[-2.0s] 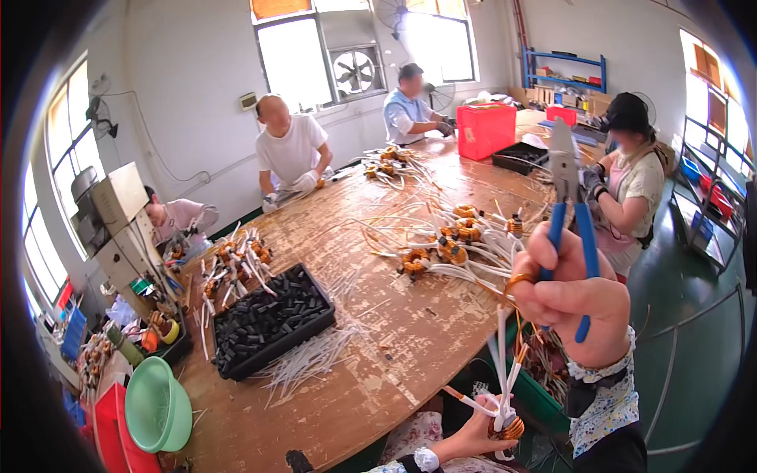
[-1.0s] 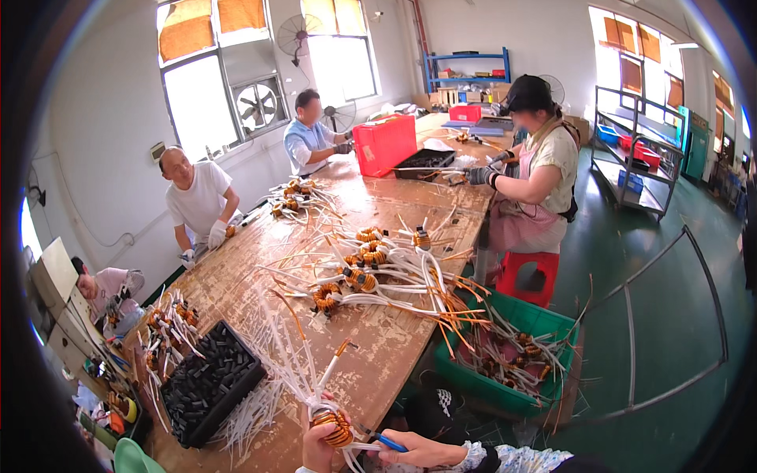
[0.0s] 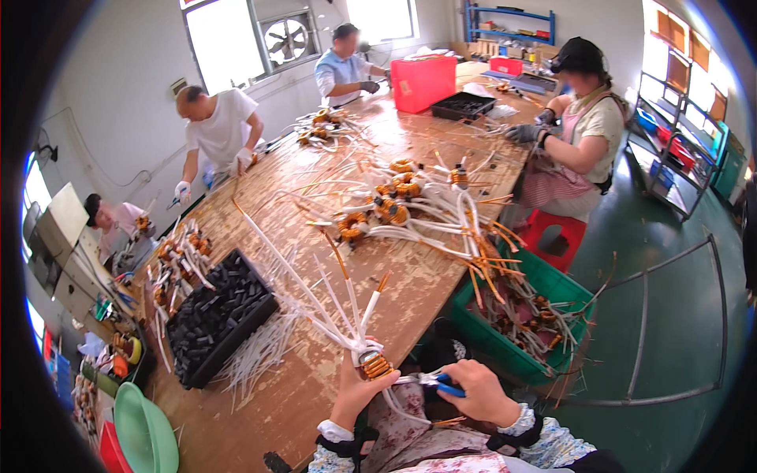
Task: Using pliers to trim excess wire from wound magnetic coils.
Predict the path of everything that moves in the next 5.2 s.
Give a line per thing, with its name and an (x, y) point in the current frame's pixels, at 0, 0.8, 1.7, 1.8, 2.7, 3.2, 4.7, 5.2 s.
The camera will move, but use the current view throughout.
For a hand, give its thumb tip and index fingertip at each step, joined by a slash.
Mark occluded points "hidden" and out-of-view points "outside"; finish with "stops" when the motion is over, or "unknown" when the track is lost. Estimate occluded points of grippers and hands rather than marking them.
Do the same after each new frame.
blue-handled cutting pliers: (438, 381) (427, 379) (454, 371) (453, 365) (450, 360) (452, 358) (420, 404) (412, 408)
copper coil with white-sleeved leads: (375, 365) (398, 383) (413, 381) (411, 379) (417, 377) (412, 381) (379, 355) (379, 363)
left hand: (399, 373)/(373, 343) (412, 389)/(391, 351) (420, 391)/(415, 352) (420, 389)/(413, 349) (427, 388)/(414, 347) (424, 392)/(413, 351) (405, 365)/(374, 328) (406, 372)/(372, 335)
right hand: (440, 390)/(445, 376) (428, 395)/(442, 368) (459, 378)/(465, 370) (460, 377)/(465, 362) (460, 372)/(463, 341) (464, 367)/(458, 338) (432, 391)/(401, 426) (420, 389)/(393, 419)

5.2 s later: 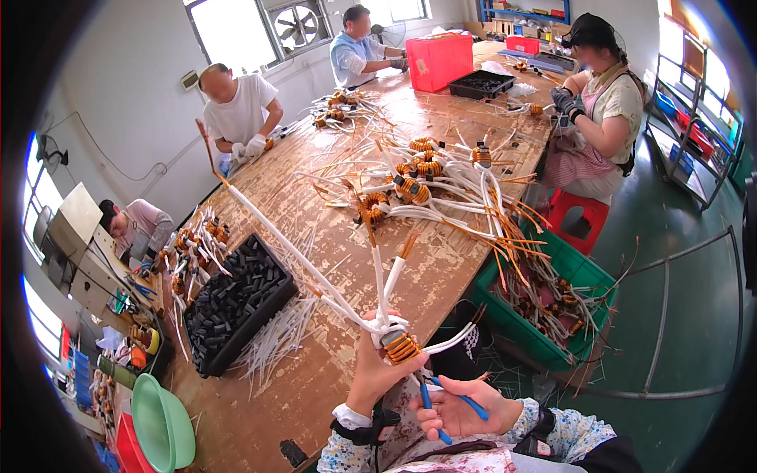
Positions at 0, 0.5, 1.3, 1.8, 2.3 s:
blue-handled cutting pliers: (433, 394) (447, 398) (373, 346) (424, 382) (464, 204)
copper coil with white-sleeved leads: (400, 346) (400, 349) (438, 388) (367, 341) (403, 179)
left hand: (427, 356)/(393, 317) (424, 358)/(393, 321) (455, 401)/(448, 367) (391, 352)/(366, 314) (367, 323)/(332, 288)
right hand: (442, 374)/(413, 405) (438, 403)/(437, 417) (391, 369)/(377, 338) (394, 404)/(409, 358) (441, 232)/(457, 227)

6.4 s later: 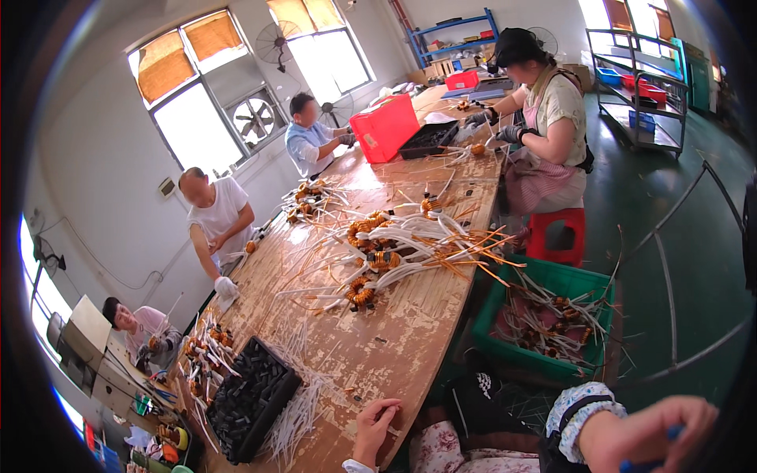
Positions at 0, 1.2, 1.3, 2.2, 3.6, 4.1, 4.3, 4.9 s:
blue-handled cutting pliers: (656, 447) (554, 407) (552, 407) (678, 362) (675, 420) (613, 355) (615, 345) (620, 313)
flat cart with metal handle frame: (671, 296) (671, 296) (671, 296) (672, 308) (684, 364) (675, 358) stops
green plastic crate of coils: (546, 319) (546, 319) (546, 319) (546, 319) (570, 348) (554, 345) stops
left hand: (397, 406)/(400, 401) (391, 436)/(393, 428) (391, 437)/(393, 429) (388, 426)/(388, 413) (391, 421)/(394, 409) (403, 420)/(404, 410) (423, 417)/(424, 406) (431, 413)/(429, 400)

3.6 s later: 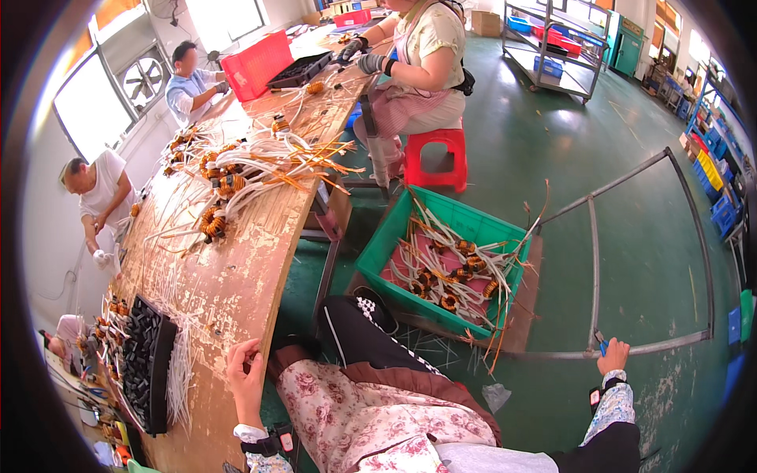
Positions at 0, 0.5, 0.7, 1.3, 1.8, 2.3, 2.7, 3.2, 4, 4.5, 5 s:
blue-handled cutting pliers: (602, 343) (509, 274) (510, 263) (511, 230) (497, 148) (216, 245) (367, 176) (319, 343) (307, 346) (316, 309) (298, 323)
copper coil with white-sleeved leads: hidden hidden hidden hidden (387, 269) (376, 353) (288, 337) (279, 364) (273, 342) (254, 352) (276, 344)
flat cart with metal handle frame: (595, 278) (566, 251) stops
green plastic crate of coils: (447, 263) (419, 262) stops
left hand: (259, 358)/(257, 344) (268, 355)/(266, 343) (286, 349)/(285, 336) (291, 342)/(287, 328) (352, 336)/(345, 313) (364, 332)/(374, 350) (233, 315)/(253, 335) (192, 315)/(212, 326) (300, 348)/(262, 314) (280, 351)/(245, 322) (295, 344)/(260, 320)
right hand: (605, 354)/(609, 347) (503, 281)/(511, 281) (484, 271)/(494, 270) (498, 218)/(501, 209) (473, 172)/(482, 117) (243, 250)/(234, 228) (352, 196)/(350, 193) (320, 389)/(311, 362) (291, 360)/(293, 342) (310, 329)/(305, 311) (311, 337)/(303, 302)

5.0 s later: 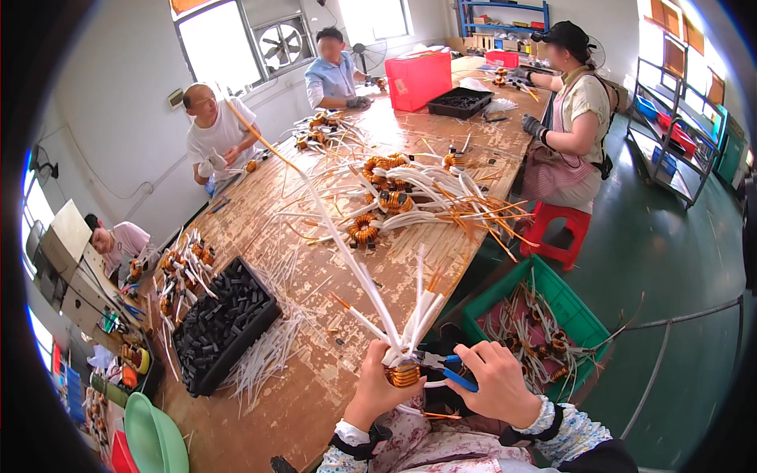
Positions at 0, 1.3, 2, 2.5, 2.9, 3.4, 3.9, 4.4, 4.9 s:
blue-handled cutting pliers: (446, 367) (479, 361) (480, 360) (509, 340) (456, 391) (441, 397) (440, 400) (460, 398) (513, 374)
copper coil with white-sleeved leads: (403, 372) (429, 416) (432, 416) (426, 397) (410, 332) (414, 348) (413, 350) (443, 355) (377, 233)
left hand: (422, 378)/(396, 346) (439, 436)/(456, 380) (439, 437)/(459, 382) (439, 415)/(446, 363) (428, 347)/(398, 306) (434, 359)/(397, 320) (432, 362)/(395, 321) (459, 367)/(430, 319) (371, 235)/(372, 226)
right hand: (452, 381)/(460, 350) (500, 352)/(469, 337) (497, 342)/(456, 341) (511, 340)/(508, 331) (473, 386)/(438, 417) (454, 386)/(415, 420) (451, 389)/(413, 420) (466, 399)/(449, 422) (505, 374)/(500, 383)

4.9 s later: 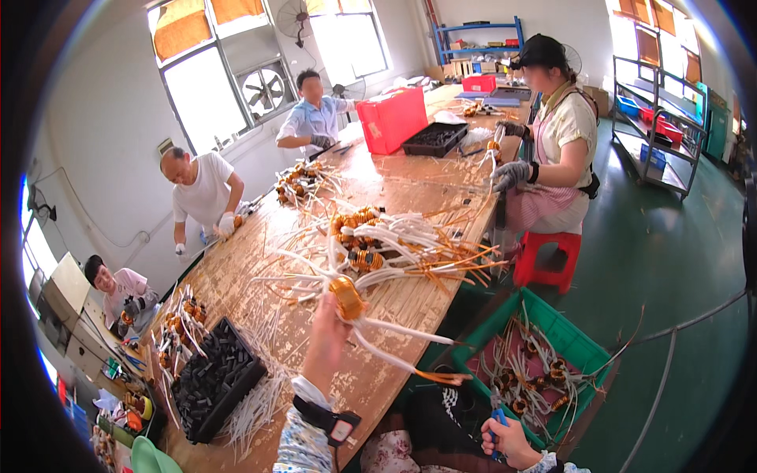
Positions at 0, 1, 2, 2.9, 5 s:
blue-handled cutting pliers: (498, 420) (486, 421) (518, 427) (558, 413) (436, 407)
left hand: (339, 301)/(342, 289) (391, 328)/(388, 298) (395, 406)/(402, 378) (409, 409)/(410, 377) (428, 434)/(407, 395)
right hand: (490, 421)/(485, 430) (476, 429)/(478, 432) (518, 433)/(523, 435) (553, 423)/(558, 424) (450, 411)/(446, 386)

